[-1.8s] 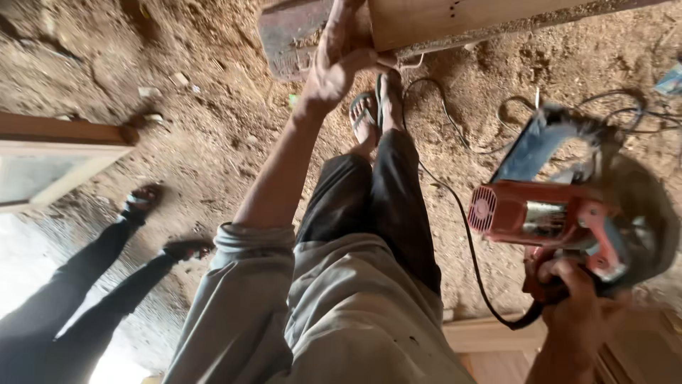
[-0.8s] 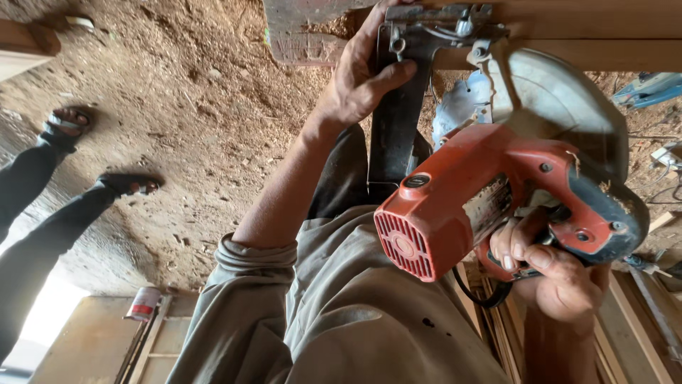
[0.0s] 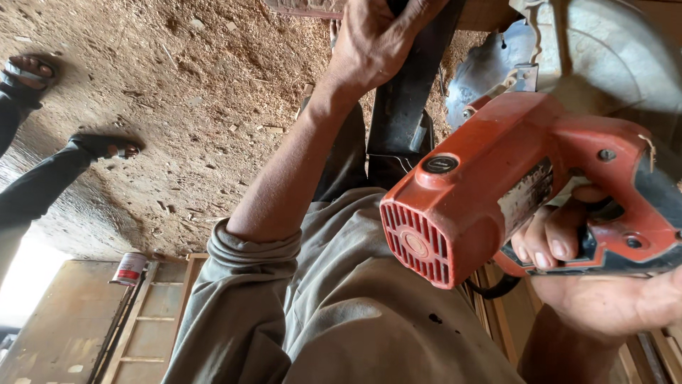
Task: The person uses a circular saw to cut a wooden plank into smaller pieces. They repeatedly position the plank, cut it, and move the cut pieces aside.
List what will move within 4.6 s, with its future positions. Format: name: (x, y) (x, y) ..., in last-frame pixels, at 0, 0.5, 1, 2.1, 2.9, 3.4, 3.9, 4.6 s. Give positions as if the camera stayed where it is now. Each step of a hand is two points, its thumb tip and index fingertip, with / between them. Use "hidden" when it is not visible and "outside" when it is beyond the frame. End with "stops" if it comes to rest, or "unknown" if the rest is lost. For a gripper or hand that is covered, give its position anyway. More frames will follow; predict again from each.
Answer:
red circular saw: (527, 149) (527, 148) (525, 146) (526, 139) (532, 135) (534, 131) (538, 126) (540, 121)
left hand: outside/(433, 15) outside/(409, 26) outside/(409, 23) (428, 14)/outside (429, 19)/outside (429, 11)/outside (431, 3)/outside outside
right hand: outside/(584, 206) outside/(584, 220) outside/(587, 223) outside/(583, 211) outside/(560, 215) outside/(564, 204) outside/(571, 203) outside/(578, 198)

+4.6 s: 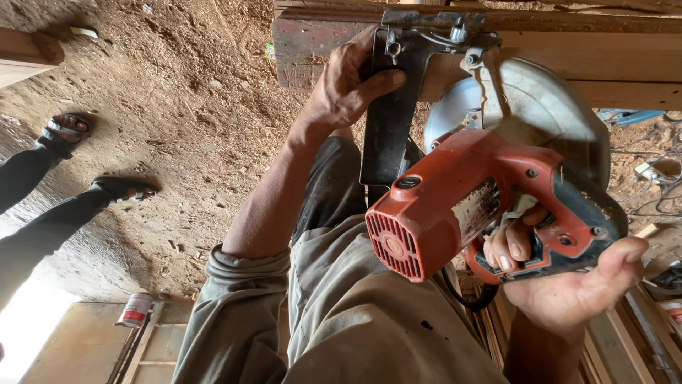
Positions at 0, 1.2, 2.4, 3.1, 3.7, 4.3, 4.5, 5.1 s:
red circular saw: (488, 167) (491, 163) stops
left hand: (406, 82)/(411, 57) (402, 64)/(405, 56) (404, 55)/(407, 45) (402, 57)/(403, 62) (404, 59)/(391, 67) (405, 70)/(397, 68) (403, 71)/(392, 73) (402, 66)/(401, 64)
right hand: (639, 250)/(524, 225) (646, 247)/(528, 222) (657, 243)/(534, 220) (657, 244)/(530, 251) (656, 247)/(528, 228) (653, 249)/(539, 249) (651, 252)/(528, 256) (651, 245)/(536, 236)

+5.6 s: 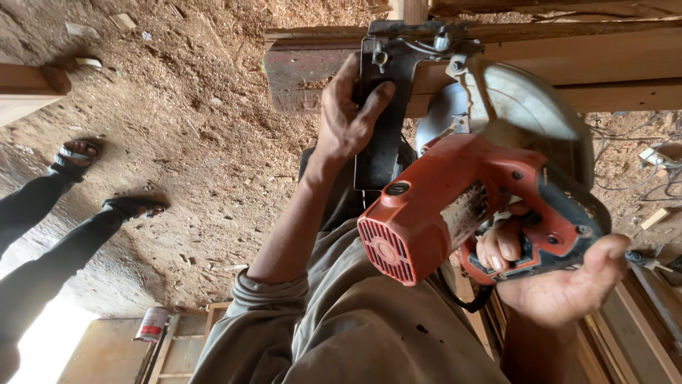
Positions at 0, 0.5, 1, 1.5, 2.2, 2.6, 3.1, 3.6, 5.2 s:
red circular saw: (471, 171) (460, 166) (472, 173) (476, 170) (477, 174) (482, 185) (471, 178) (428, 178) (513, 246)
left hand: (391, 89)/(388, 74) (321, 98)/(339, 77) (457, 284)/(404, 192) (455, 263)/(413, 199) (460, 259)/(419, 199) (460, 274)/(418, 199) (594, 46)/outside (561, 68)/(531, 43) outside
right hand: (617, 249)/(521, 185) (585, 236)/(537, 237) (569, 227)/(522, 190) (574, 223)/(510, 225) (576, 213)/(516, 208) (593, 218)/(503, 208) (584, 213)/(497, 199) (506, 218)/(474, 218) (562, 310)/(496, 306)

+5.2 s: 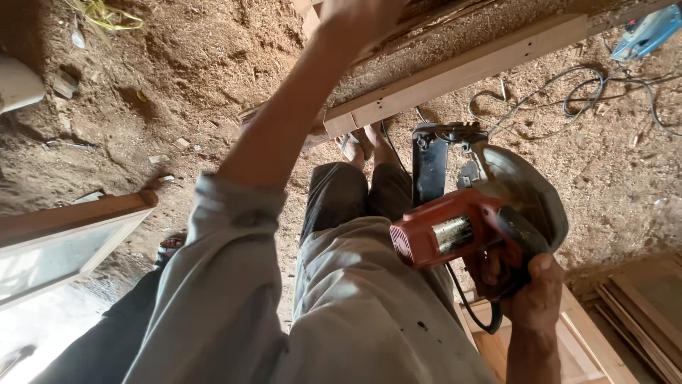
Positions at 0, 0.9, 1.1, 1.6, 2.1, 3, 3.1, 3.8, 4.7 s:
red circular saw: (482, 211) (466, 231) (431, 227) (372, 185) (358, 181) (358, 175) (356, 175) (352, 172) (349, 170)
long wooden plank with drilled holes: (456, 74) (408, 96) (400, 103) (375, 87) stops
left hand: (395, 16)/outside (311, 132)/(304, 125) (313, 140)/(304, 126) (296, 152)/(286, 125) (304, 152)/(298, 131) (292, 142)/(297, 129) (292, 141)/(298, 130) (289, 140)/(297, 135) (286, 142)/(296, 137)
right hand: (542, 256)/(494, 275) (552, 300)/(511, 310) (534, 290)/(480, 292) (444, 215)/(387, 181) (442, 206)/(383, 214) (438, 196)/(386, 186) (438, 196)/(383, 201) (431, 193)/(380, 190) (429, 188)/(379, 200)

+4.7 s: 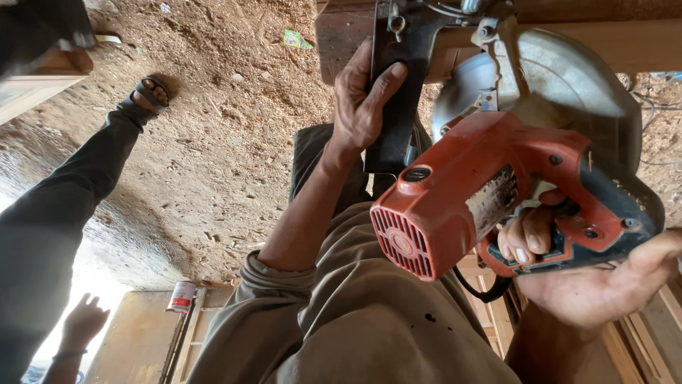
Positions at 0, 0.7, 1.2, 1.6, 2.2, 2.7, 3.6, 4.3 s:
red circular saw: (507, 155) (512, 140) (514, 135) (513, 134) (515, 129) (516, 124) (523, 102) (511, 138)
left hand: (401, 71)/(405, 66) (403, 63)/(406, 58) (401, 57)/(406, 50) (406, 71)/(403, 63) (408, 60)/(404, 68) (407, 57)/(408, 55) (408, 49)/(391, 76) (408, 47)/(422, 40)
right hand: (681, 242)/(543, 212) outside/(547, 209) outside/(553, 214) outside/(549, 176) outside/(550, 207) outside/(574, 184) outside/(600, 117) outside/(596, 157)

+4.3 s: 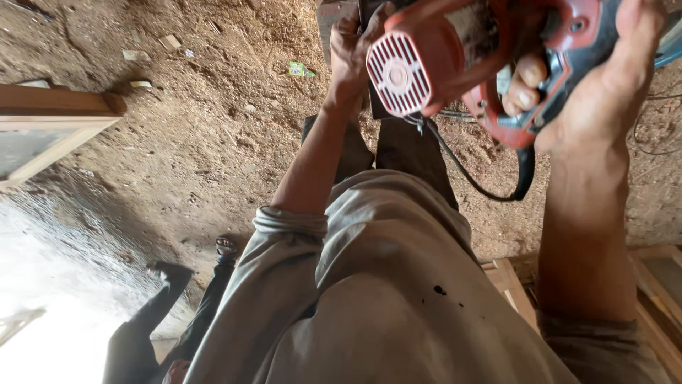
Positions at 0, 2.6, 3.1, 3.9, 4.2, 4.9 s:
red circular saw: (480, 53) (598, 186) (597, 171) (612, 181) (611, 175) (480, 100)
short wooden plank with pencil marks: hidden hidden (501, 24) (511, 4) (531, 6) (555, 4)
right hand: outside/(541, 29) (653, 184)/(632, 176) (657, 165)/(619, 180) (673, 187)/(660, 170) (650, 198)/(635, 204) (520, 153)/(523, 142)

